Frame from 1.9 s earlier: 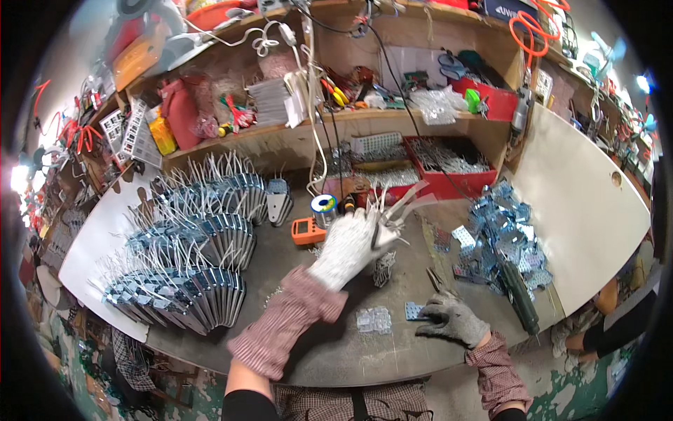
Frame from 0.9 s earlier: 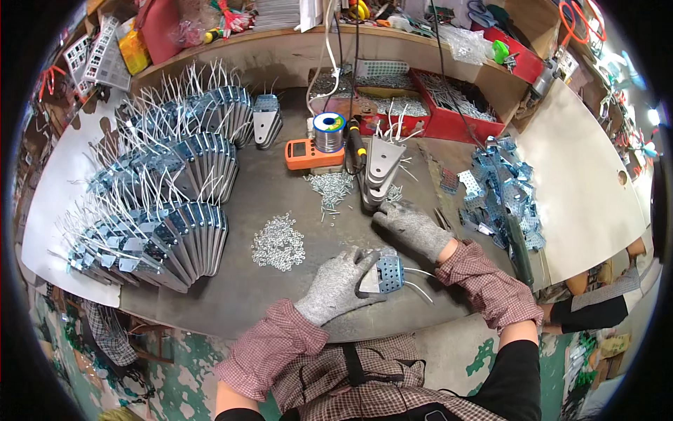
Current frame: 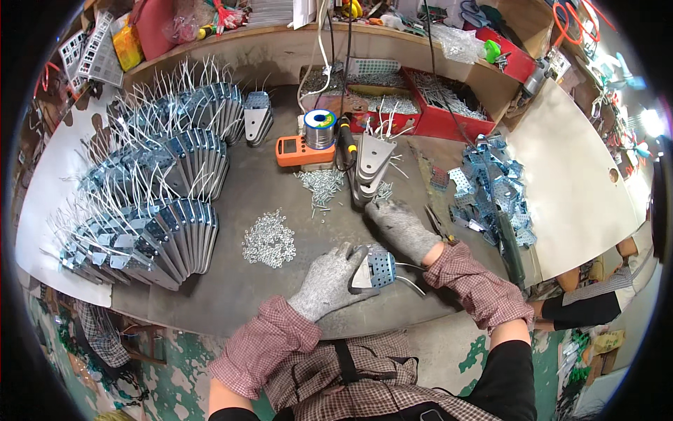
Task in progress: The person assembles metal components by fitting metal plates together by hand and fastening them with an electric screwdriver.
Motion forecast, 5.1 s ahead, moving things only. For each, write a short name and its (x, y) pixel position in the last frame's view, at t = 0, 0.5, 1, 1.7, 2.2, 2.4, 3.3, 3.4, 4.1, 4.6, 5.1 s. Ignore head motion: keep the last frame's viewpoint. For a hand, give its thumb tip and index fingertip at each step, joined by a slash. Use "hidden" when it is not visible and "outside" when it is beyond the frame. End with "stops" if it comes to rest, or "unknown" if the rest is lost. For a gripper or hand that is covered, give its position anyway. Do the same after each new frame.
grey triangular metal plate with wires: (364, 275) (366, 273) (417, 279) (424, 287) (377, 306) (363, 311) (366, 313) (372, 305) (351, 299) (352, 298) (347, 302)
dark green electric screwdriver: (509, 247) (509, 247) (509, 247) (509, 247) (509, 247) (509, 247) (509, 247) (509, 247) (513, 244) (507, 224) (428, 263)
blue perforated metal bracket: (382, 268) (384, 262) (418, 269) (429, 274) hidden hidden hidden hidden (354, 283) (352, 282) (346, 287)
blue perforated metal bracket: hidden hidden (460, 175) (394, 265) (353, 289) (347, 286) (350, 292) (365, 277) (344, 280) (344, 278) (339, 277)
blue perforated metal bracket: hidden hidden hidden hidden hidden hidden hidden hidden hidden (323, 206) (302, 187)
left hand: (374, 292)/(363, 247) (373, 290)/(373, 244) (456, 194)/(448, 190) (374, 262)/(383, 253) (345, 284)/(335, 276) (345, 292)/(335, 276) (348, 292)/(344, 269) (354, 290)/(360, 266) (362, 327)/(341, 288) (362, 330)/(342, 289) (355, 331)/(338, 294)
right hand: (378, 218)/(373, 212) (379, 293)/(372, 282) (413, 303)/(420, 285) (416, 296)/(433, 276) (385, 297)/(371, 270) (371, 312)/(357, 276) (377, 314)/(357, 284) (377, 308)/(368, 275) (511, 256)/(522, 240) (512, 223)/(507, 210) (451, 248)/(444, 240)

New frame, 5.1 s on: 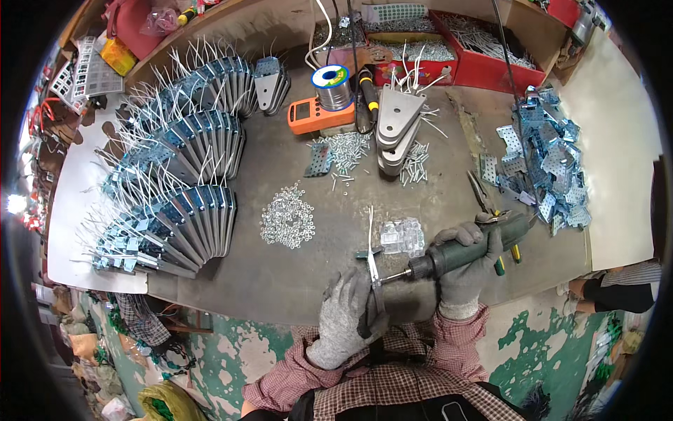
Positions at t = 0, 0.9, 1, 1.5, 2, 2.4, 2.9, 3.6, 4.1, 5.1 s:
grey triangular metal plate with wires: (375, 284) (379, 289) (380, 287) (379, 287) (377, 291) (377, 289) (378, 288) (374, 288) (380, 295) (363, 275)
blue perforated metal bracket: (375, 267) (378, 269) (380, 267) (379, 269) (378, 268) (375, 267) (379, 267) (371, 269) (369, 268) (379, 288)
blue perforated metal bracket: (368, 257) (370, 254) (372, 252) (362, 247) (356, 260) (364, 250) (362, 252) (364, 257) (369, 268) (361, 344)
left hand: (383, 317)/(365, 276) (367, 300)/(364, 261) (372, 292)/(368, 259) (364, 288)/(355, 258) (312, 215)/(312, 206) (362, 293)/(351, 282) (371, 299)/(367, 291) (367, 295)/(369, 284) (367, 302)/(358, 279) (314, 206)/(311, 207)
right hand: (496, 231)/(488, 219) (497, 232)/(485, 211) (496, 232)/(485, 211) (495, 229)/(483, 210) (493, 227)/(481, 211) (490, 226)/(478, 209) (492, 228)/(481, 220) (490, 229)/(478, 223) (480, 228)/(471, 214) (481, 219)/(467, 205)

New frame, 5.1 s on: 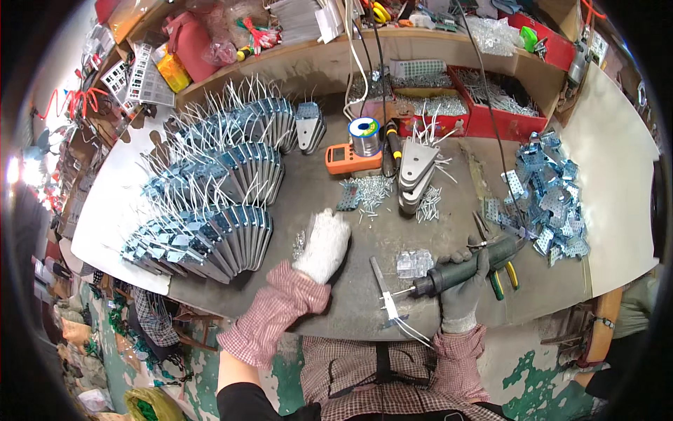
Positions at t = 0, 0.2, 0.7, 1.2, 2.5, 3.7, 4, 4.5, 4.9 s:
grey triangular metal plate with wires: (383, 288) (385, 286) (384, 289) (379, 286) (322, 118) (307, 121) stops
grey triangular metal plate with wires: (416, 159) (416, 159) (416, 159) (416, 159) (416, 159) (406, 290) stops
dark green electric screwdriver: (467, 267) (471, 267) (467, 267) (463, 269) (544, 277) stops
blue perforated metal bracket: (393, 308) (395, 308) (394, 309) (384, 310) (323, 108) hidden hidden hidden hidden
blue perforated metal bracket: (387, 316) (389, 317) (386, 315) hidden hidden (307, 105) stops
left hand: (341, 235)/(338, 236) (353, 241)/(351, 230) (381, 316)/(379, 305) (369, 304)/(370, 299) (329, 122)/(320, 111) (410, 302)/(419, 253) (415, 309)/(416, 253) (419, 305)/(422, 256) (420, 303)/(421, 252)
right hand: (484, 249)/(473, 238) (488, 251)/(476, 238) (487, 254)/(476, 248) (479, 254)/(466, 255) (485, 219)/(497, 201) (471, 249)/(467, 240) (443, 296)/(437, 288) (429, 226)/(422, 216) (437, 222)/(433, 207)

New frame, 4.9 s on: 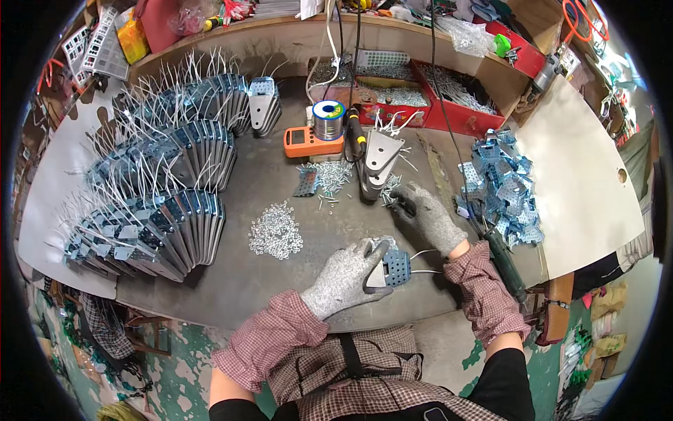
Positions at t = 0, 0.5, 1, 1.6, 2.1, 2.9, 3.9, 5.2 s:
grey triangular metal plate with wires: (377, 275) (381, 275) (379, 273) (382, 274) (386, 273) (442, 272) (373, 302) (364, 290)
dark green electric screwdriver: (504, 265) (504, 265) (504, 265) (504, 265) (504, 265) (504, 265) (504, 265) (441, 262)
blue perforated metal bracket: (396, 267) (399, 267) (396, 273) (399, 266) (401, 261) (425, 263) hidden (356, 280)
left hand: (386, 292)/(384, 240) (387, 291)/(382, 242) (387, 291)/(378, 245) (389, 289)/(388, 241) (383, 289)/(384, 241) (433, 213)/(425, 198) (342, 280)/(343, 260) (359, 327)/(348, 284)
right hand: (398, 210)/(395, 195) (389, 211)/(381, 202) (393, 257)/(389, 250) (411, 210)/(410, 193) (398, 302)/(389, 281) (409, 297)/(424, 270) (365, 310)/(359, 273) (472, 250)/(458, 237)

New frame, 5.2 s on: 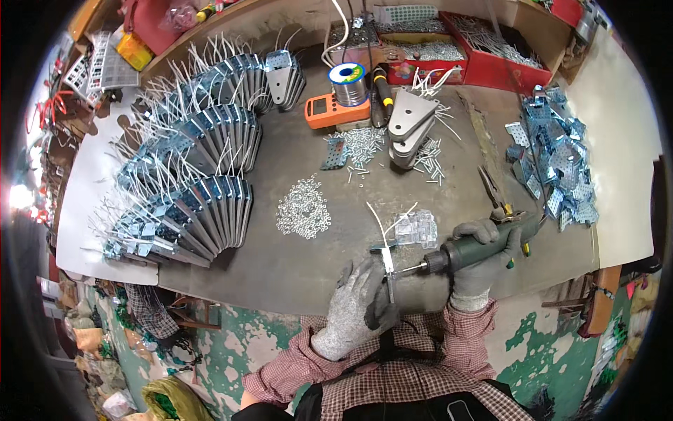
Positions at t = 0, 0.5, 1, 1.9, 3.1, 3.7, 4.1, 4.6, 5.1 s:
grey triangular metal plate with wires: (390, 276) (396, 281) (393, 284) (391, 278) (396, 287) (386, 292) (383, 262) stops
blue perforated metal bracket: (390, 259) (391, 256) (390, 260) (388, 257) (389, 262) (377, 267) (393, 288) stops
blue perforated metal bracket: (380, 250) (378, 250) (379, 251) (381, 251) (372, 259) (365, 259) (385, 294) stops
left hand: (391, 310)/(380, 264) (378, 289)/(369, 259) (326, 200)/(324, 193) (396, 296)/(385, 286) (376, 294)/(374, 275) (374, 298)/(373, 271) (339, 231)/(337, 220) (327, 214)/(319, 204) (373, 271)/(366, 265)
right hand: (519, 231)/(504, 215) (513, 228)/(497, 210) (512, 226)/(497, 209) (513, 224)/(498, 219) (505, 224)/(489, 210) (506, 223)/(490, 208) (505, 217)/(485, 201) stops

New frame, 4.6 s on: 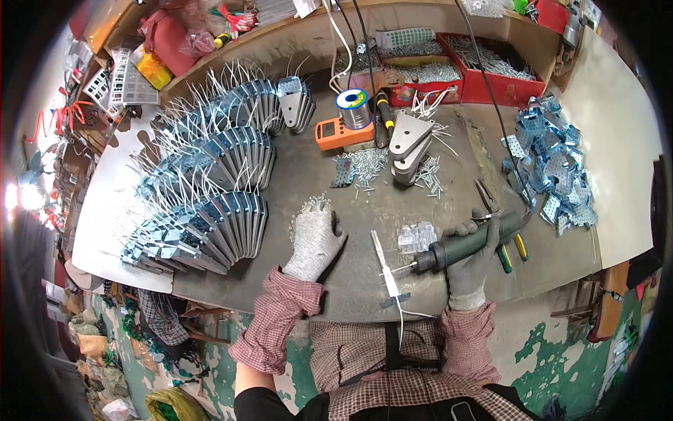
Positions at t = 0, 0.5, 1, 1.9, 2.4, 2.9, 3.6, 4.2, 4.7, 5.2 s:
grey triangular metal plate with wires: (385, 266) (387, 263) (385, 264) (382, 268) (325, 176) (290, 107) stops
grey triangular metal plate with wires: (408, 134) (408, 134) (408, 134) (408, 134) (408, 134) (408, 134) (419, 151) (425, 244) (412, 265) (413, 263)
dark green electric screwdriver: (469, 243) (467, 239) (465, 239) (500, 225) (541, 225) (535, 218) stops
blue perforated metal bracket: (342, 173) (342, 173) (342, 173) (342, 173) (342, 173) (342, 173) (425, 128) hidden hidden hidden
blue perforated metal bracket: (395, 292) (397, 287) (396, 287) (397, 285) (336, 155) (287, 86) stops
blue perforated metal bracket: hidden hidden hidden hidden hidden hidden hidden hidden (446, 237) (429, 257)
left hand: (337, 228)/(329, 219) (379, 278)/(372, 272) (385, 286)/(378, 280) (379, 287)/(385, 275) (336, 189)/(323, 172) (293, 110)/(277, 102) (411, 148)/(399, 126) (421, 256)/(428, 209) (419, 287)/(416, 236) (425, 286)/(419, 230)
right hand: (496, 221)/(477, 210) (497, 222)/(479, 212) (498, 225)/(484, 224) (515, 231)/(497, 219) (546, 222)/(550, 204) (527, 176)/(514, 162) (531, 164)/(529, 156) (517, 179)/(510, 159) (460, 230)/(455, 211) (442, 259)/(433, 225)

